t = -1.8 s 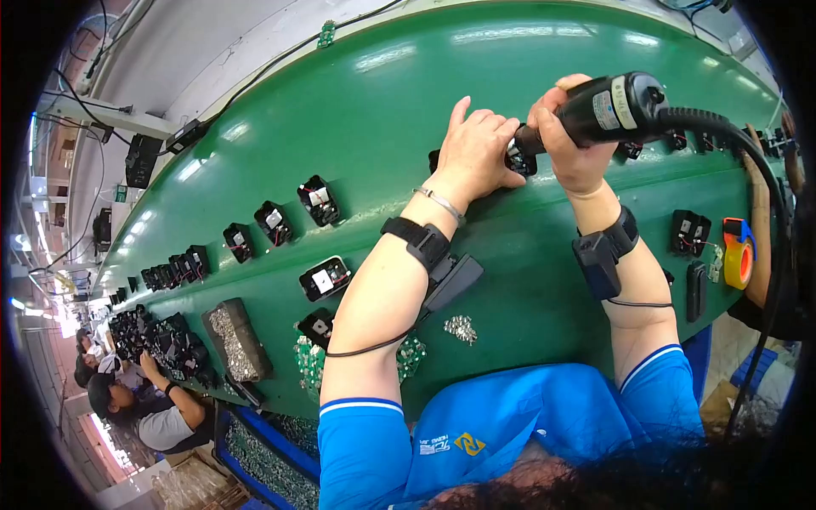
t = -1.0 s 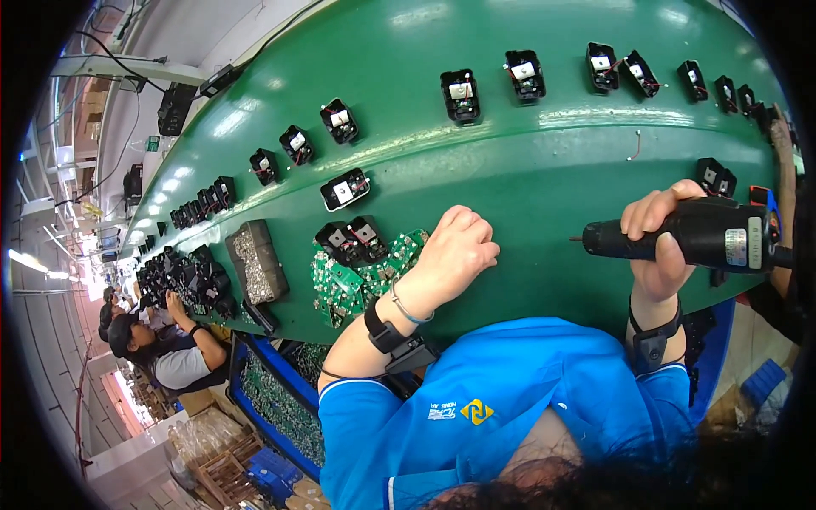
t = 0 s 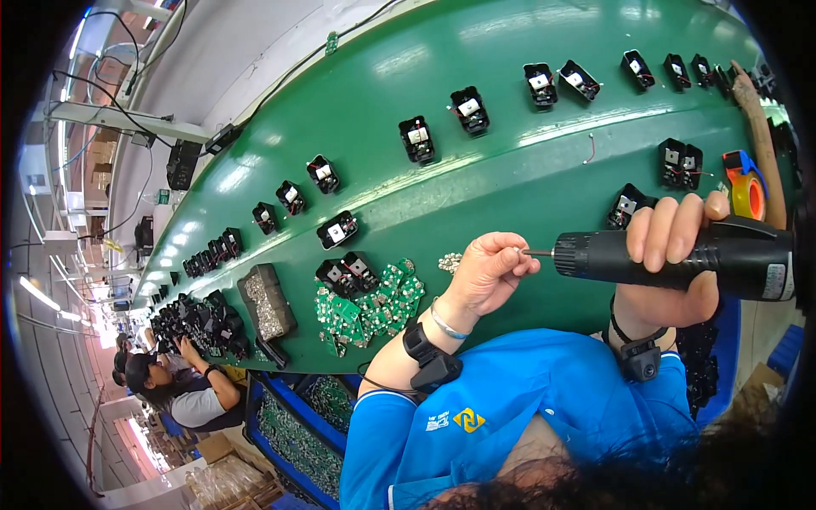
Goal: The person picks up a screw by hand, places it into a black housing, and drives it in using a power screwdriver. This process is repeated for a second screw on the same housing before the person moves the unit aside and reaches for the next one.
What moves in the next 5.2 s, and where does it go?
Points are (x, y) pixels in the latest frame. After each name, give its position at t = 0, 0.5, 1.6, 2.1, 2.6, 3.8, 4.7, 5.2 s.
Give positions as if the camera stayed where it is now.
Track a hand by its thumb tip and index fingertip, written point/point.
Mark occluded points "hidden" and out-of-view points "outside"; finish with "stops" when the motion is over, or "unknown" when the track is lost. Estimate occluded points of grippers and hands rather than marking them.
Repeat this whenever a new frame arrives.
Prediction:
black power screwdriver: (676, 256) (702, 234) (595, 28) (589, 28) (587, 29) (662, 80) (590, 44) (581, 48)
left hand: (508, 251)/(520, 242) (548, 244)/(556, 244) (545, 115)/(535, 69) (544, 115)/(534, 71) (543, 115)/(533, 74) (554, 133)/(551, 122) (529, 128)/(523, 82) (526, 132)/(518, 86)
right hand: (713, 299)/(718, 189) (723, 258)/(719, 170) (566, 24)/(574, 6) (560, 24)/(567, 7) (558, 26)/(566, 8) (667, 70)/(658, 35) (563, 43)/(569, 22) unknown

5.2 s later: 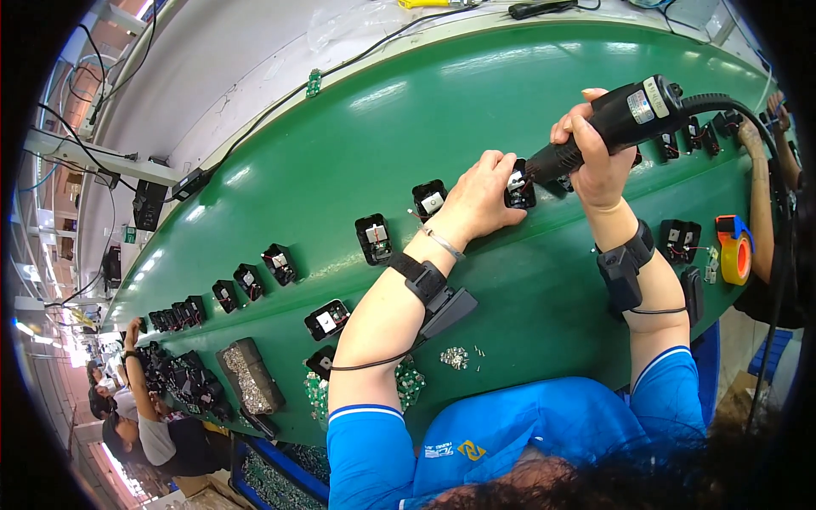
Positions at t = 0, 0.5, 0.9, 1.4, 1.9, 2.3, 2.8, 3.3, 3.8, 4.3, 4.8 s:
black power screwdriver: (608, 128) (595, 130) (585, 131) (564, 143) (636, 232) (646, 290) (695, 316) (724, 339) (743, 352) (761, 338) (753, 320)
black plastic housing: (618, 255) (618, 255) (618, 255) (618, 255) (618, 255) (618, 255) (618, 255) (618, 255) (618, 255) (637, 260) (613, 292)
left hand: (519, 214)/(513, 157) (514, 216)/(509, 162) (512, 215)/(507, 163) (503, 219)/(501, 170) (488, 273)/(492, 246) (482, 324)/(482, 318) (535, 310)/(542, 305) (586, 316)/(592, 316) (627, 328)/(630, 328) (638, 292)/(672, 230) (623, 318)/(646, 253)

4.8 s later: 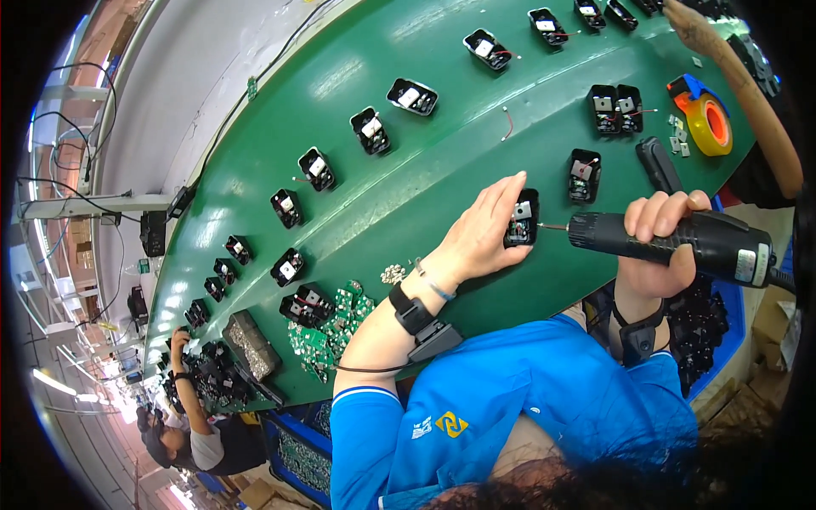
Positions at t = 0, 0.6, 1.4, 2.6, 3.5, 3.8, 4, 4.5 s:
black power screwdriver: (673, 241) (609, 227) (607, 226) (582, 254) (590, 190) (559, 194) (557, 202) (533, 168)
black plastic housing: (520, 218) (504, 234) (509, 236) (515, 234) (330, 155) (317, 158) stops
left hand: (522, 245)/(521, 173) (511, 258)/(481, 191) (515, 257)/(493, 199) (524, 253)/(504, 191) (347, 173)/(309, 137) (424, 261)/(422, 248) (427, 254)/(428, 247) (425, 247)/(426, 243)
right hand: (688, 258)/(695, 192) (606, 245)/(612, 177) (595, 254)/(604, 184) (552, 279)/(572, 222) (627, 206)/(616, 126) (581, 198)/(566, 133) (573, 209)/(561, 143) (544, 172)/(521, 118)

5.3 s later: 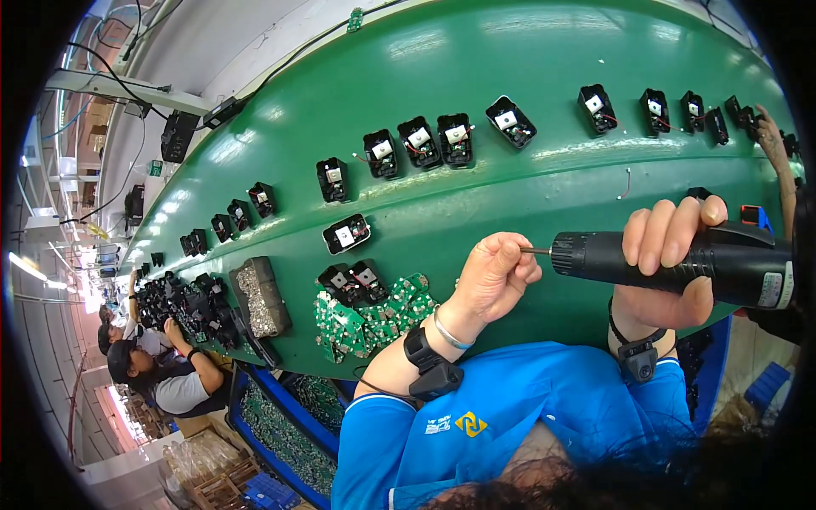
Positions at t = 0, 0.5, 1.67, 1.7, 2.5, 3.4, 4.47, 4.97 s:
black power screwdriver: (676, 260) (673, 216) (572, 82) (571, 82) (542, 80) (686, 248) (688, 129) (652, 91)
left hand: (505, 243)/(524, 247) (526, 204)/(531, 203) (512, 153)/(487, 104) (511, 153)/(487, 104) (491, 153)/(473, 104) (523, 254)/(527, 243) (559, 145)/(544, 85) (564, 138)/(556, 82)
right hand: (708, 305)/(713, 196) (702, 237)/(698, 141) (548, 77)/(551, 41) (546, 79)/(549, 42) (508, 85)/(515, 48) (719, 268)/(719, 192) (678, 112)/(692, 85) (635, 69)/(647, 54)

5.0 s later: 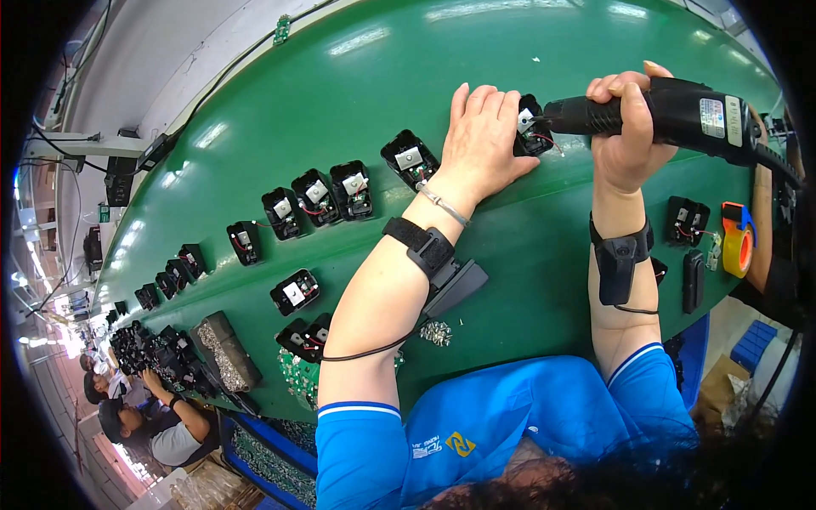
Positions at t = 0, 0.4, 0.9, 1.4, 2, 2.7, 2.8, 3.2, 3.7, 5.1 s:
black power screwdriver: (650, 116) (644, 118) (625, 128) (688, 255) (692, 324) (742, 329) (745, 331) (759, 292) (722, 120) (682, 99)
left hand: (530, 159)/(518, 94) (529, 159)/(517, 98) (522, 158)/(515, 104) (486, 213)/(483, 183) (501, 308)/(503, 301) (597, 274)/(604, 275) (601, 274)/(606, 276) (620, 228)/(616, 228) (597, 156)/(600, 85) (595, 150)/(595, 106)
right hand: (629, 87)/(645, 64) (619, 92)/(633, 64) (575, 106)/(597, 81) (685, 239)/(705, 178) (691, 347)/(712, 276) (758, 360)/(775, 293) (758, 359)/(776, 293) (772, 309)/(786, 241) (697, 97)/(708, 76) (641, 86)/(658, 66)

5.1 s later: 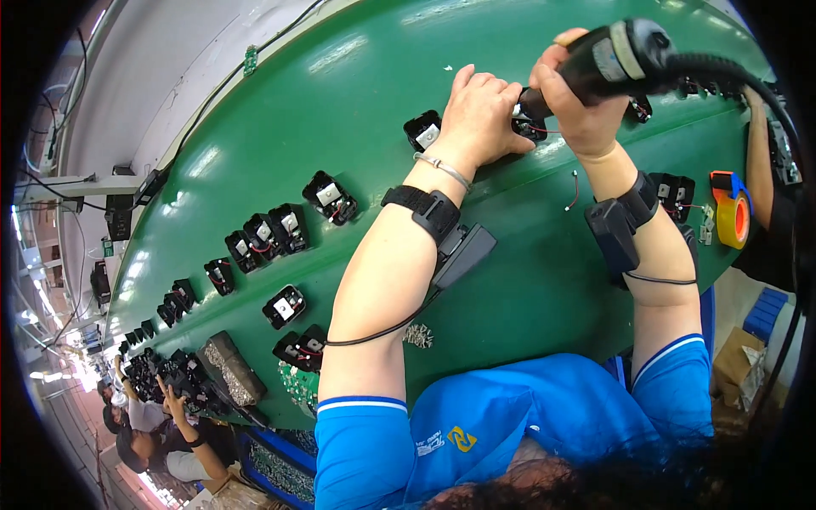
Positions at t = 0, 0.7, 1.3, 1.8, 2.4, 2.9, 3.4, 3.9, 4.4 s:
black power screwdriver: (593, 69) (683, 312) (708, 345) (726, 362) (741, 366) (752, 345) (720, 324) (704, 311) (702, 302)
black plastic housing: (638, 237) (638, 237) (638, 237) (638, 237) (638, 237) (640, 241) (562, 272) (567, 276) (572, 275)
left hand: (523, 144)/(517, 98) (441, 330)/(437, 321) (506, 309)/(509, 300) (561, 302)/(573, 306) (640, 316)/(646, 298) (629, 272)/(664, 210) (564, 304)/(564, 233) (570, 305)/(566, 237) (573, 302)/(579, 239)
right hand: (540, 68)/(555, 39) (684, 326)/(693, 259) (732, 364)/(749, 283) (739, 394)/(764, 316) (743, 392)/(767, 344) (756, 363)/(776, 320) (724, 344)/(739, 280) (702, 328)/(715, 264) (700, 322)/(712, 257)

